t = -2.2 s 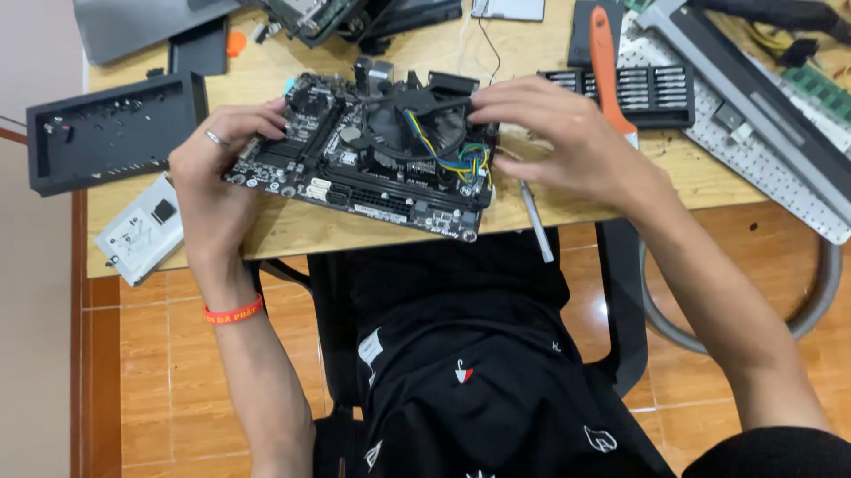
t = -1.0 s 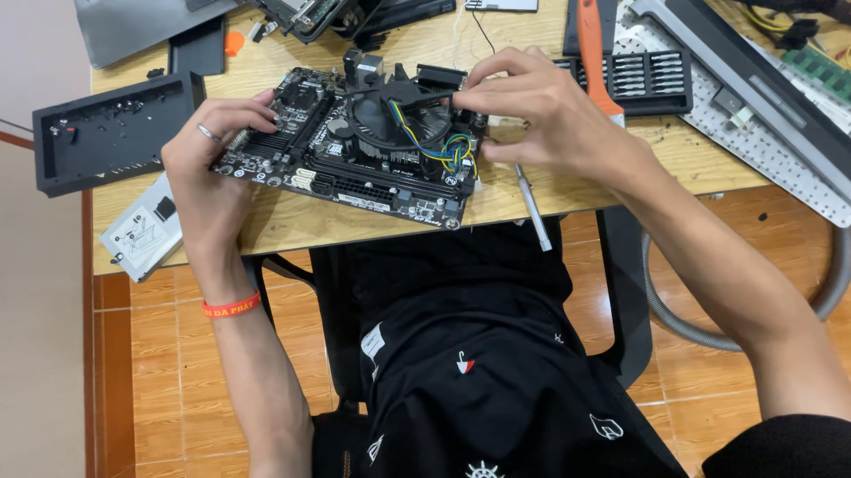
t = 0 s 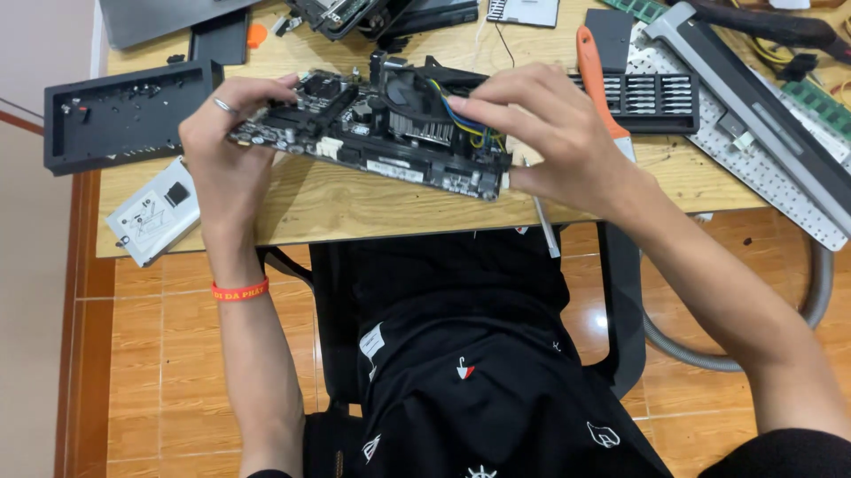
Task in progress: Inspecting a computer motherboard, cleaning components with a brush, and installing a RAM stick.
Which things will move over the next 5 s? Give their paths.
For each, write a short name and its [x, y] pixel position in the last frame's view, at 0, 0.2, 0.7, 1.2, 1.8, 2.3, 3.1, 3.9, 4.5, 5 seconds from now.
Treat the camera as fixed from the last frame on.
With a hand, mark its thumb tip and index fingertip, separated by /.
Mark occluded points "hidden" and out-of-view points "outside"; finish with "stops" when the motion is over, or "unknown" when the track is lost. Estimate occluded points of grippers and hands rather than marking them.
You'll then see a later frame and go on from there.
black motherboard with CPU fan: [375, 130] [395, 69] [401, 57] [415, 105] [423, 107] [412, 130] [412, 128] [434, 27] [422, 112] [405, 117]
left hand: [290, 118]/[290, 90] [301, 83]/[281, 52] [318, 70]/[293, 49] [357, 156]/[366, 82] [369, 155]/[394, 82] [341, 172]/[368, 69] [381, 195]/[386, 58] [385, 60]/[359, 52] [418, 194]/[392, 62] [400, 201]/[377, 87]
right hand: [511, 150]/[459, 106] [502, 99]/[503, 38] [510, 92]/[510, 28] [523, 125]/[498, 73] [530, 122]/[498, 74] [538, 156]/[490, 122] [531, 149]/[484, 112] [523, 51]/outside [530, 136]/[493, 104] [536, 141]/[522, 123]

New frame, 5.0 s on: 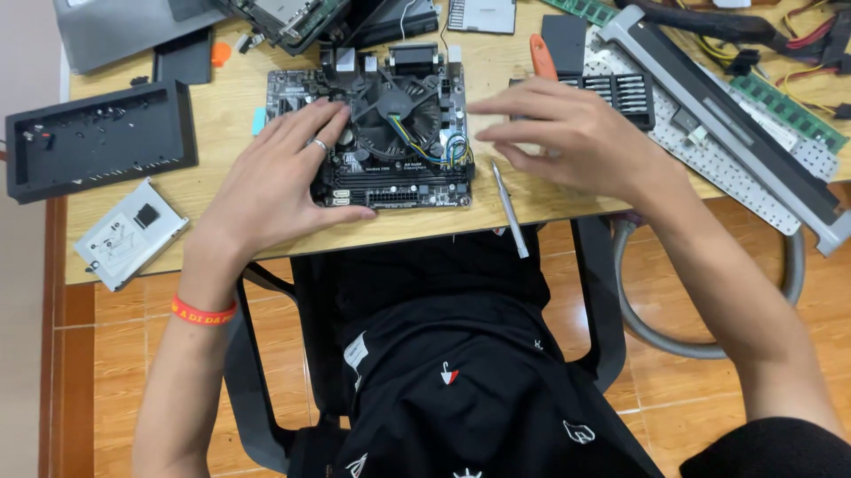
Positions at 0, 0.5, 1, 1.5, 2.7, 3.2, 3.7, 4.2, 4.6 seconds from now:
black motherboard with CPU fan: [370, 135] [365, 141] [356, 140] [353, 135] [348, 139] [347, 140] [347, 141] [337, 146] [282, 157]
left hand: [370, 219]/[340, 107] [403, 187]/[407, 131] [420, 185]/[428, 150] [446, 219]/[450, 179] [436, 228]/[445, 184] [436, 227]/[446, 184] [453, 225]/[443, 181] [394, 250]/[369, 217] [321, 256]/[300, 237]
right hand: [499, 155]/[484, 138] [480, 162]/[475, 139] [480, 145]/[478, 136] [469, 148]/[463, 132] [474, 165]/[466, 155] [471, 172]/[465, 158] [464, 173]/[456, 158] [420, 197]/[407, 181] [361, 222]/[355, 202]

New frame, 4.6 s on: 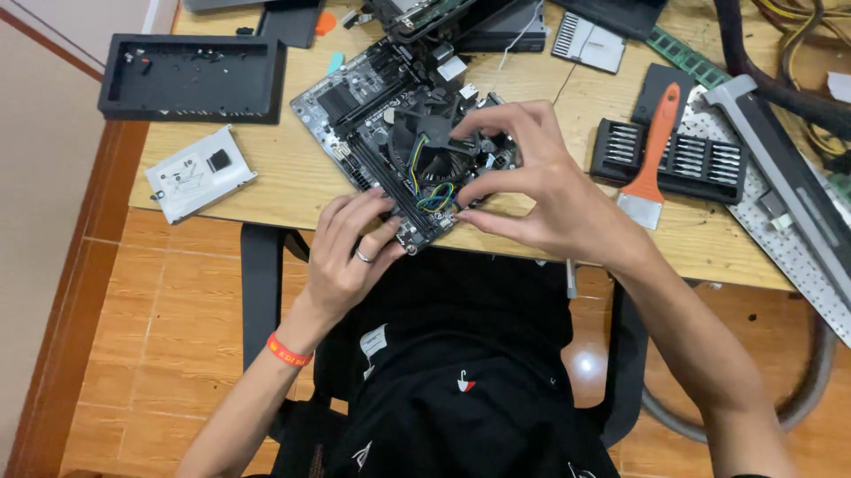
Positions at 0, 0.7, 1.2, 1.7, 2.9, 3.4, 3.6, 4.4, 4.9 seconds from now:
right hand: [465, 223]/[467, 204] [452, 236]/[451, 222] [453, 231]/[446, 213] stops

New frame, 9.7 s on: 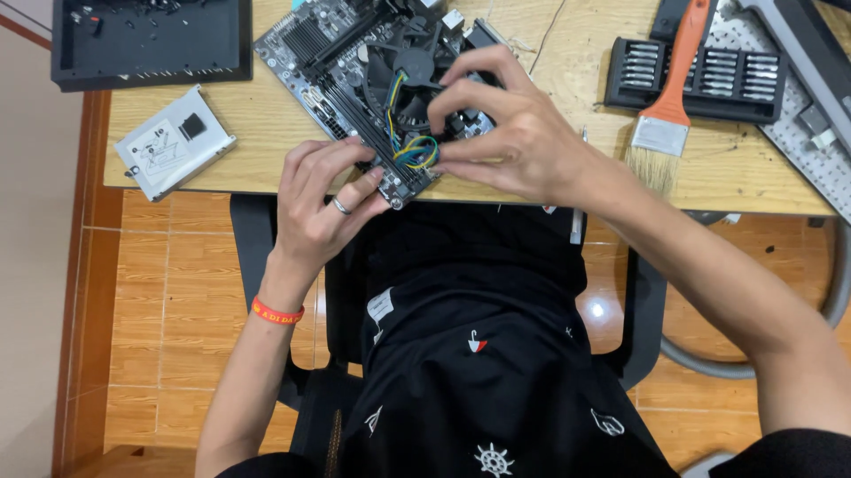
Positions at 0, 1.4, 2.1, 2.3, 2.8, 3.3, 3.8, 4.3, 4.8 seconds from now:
black motherboard with CPU fan: [383, 88] [384, 86] [387, 83] [385, 84] [381, 86] [384, 85] [394, 77] [433, 74] [417, 81]
left hand: [393, 195]/[377, 173] [393, 197]/[377, 175] [393, 195]/[379, 173] [390, 195]/[376, 173] [390, 193]/[372, 176] [388, 197]/[374, 173] [401, 201]/[389, 171] [491, 195]/[474, 163] [477, 177]/[470, 157]
right hand: [446, 178]/[433, 157] [460, 200]/[430, 172] [461, 200]/[427, 169] [497, 188]/[459, 163] [483, 197]/[432, 172] [478, 191]/[431, 171] [564, 192]/[527, 167] [571, 201]/[559, 166] outside

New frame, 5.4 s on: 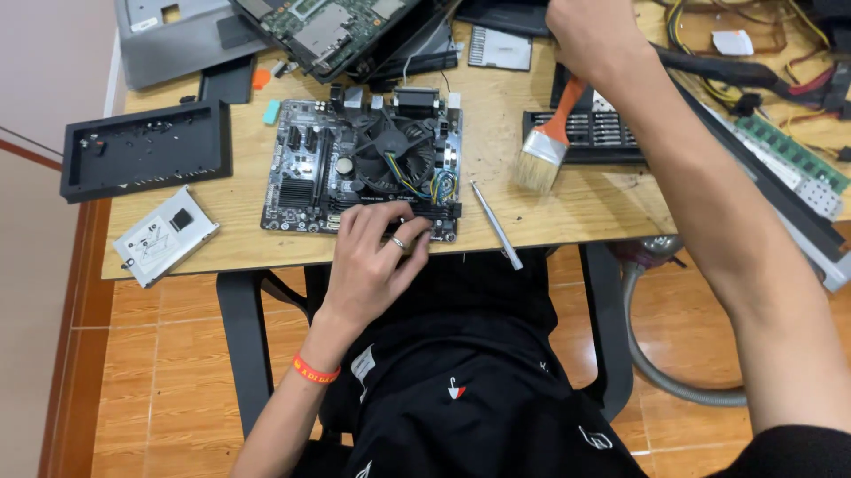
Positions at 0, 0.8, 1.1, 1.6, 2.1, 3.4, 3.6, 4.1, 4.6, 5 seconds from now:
green RAM stick: hidden hidden hidden [549, 74] [357, 208] [356, 187] [340, 183] [354, 206] [390, 160] [355, 229]
left hand: [424, 237]/[422, 223] [417, 240]/[422, 219] [415, 243]/[422, 218] [390, 229]/[401, 204] [292, 198]/[301, 170] [306, 196]/[307, 188] [304, 228]/[294, 220] [405, 287]/[404, 278] [354, 246]/[334, 222] [381, 247]/[367, 220]
right hand: [572, 45]/[576, 34] [552, 54]/[565, 46] [563, 51]/[567, 42] [539, 82]/[525, 53] [357, 212]/[336, 191] [410, 185]/[403, 169] [419, 165]/[408, 133] [412, 228]/[395, 155] [440, 174]/[424, 112] [423, 223]/[374, 200]

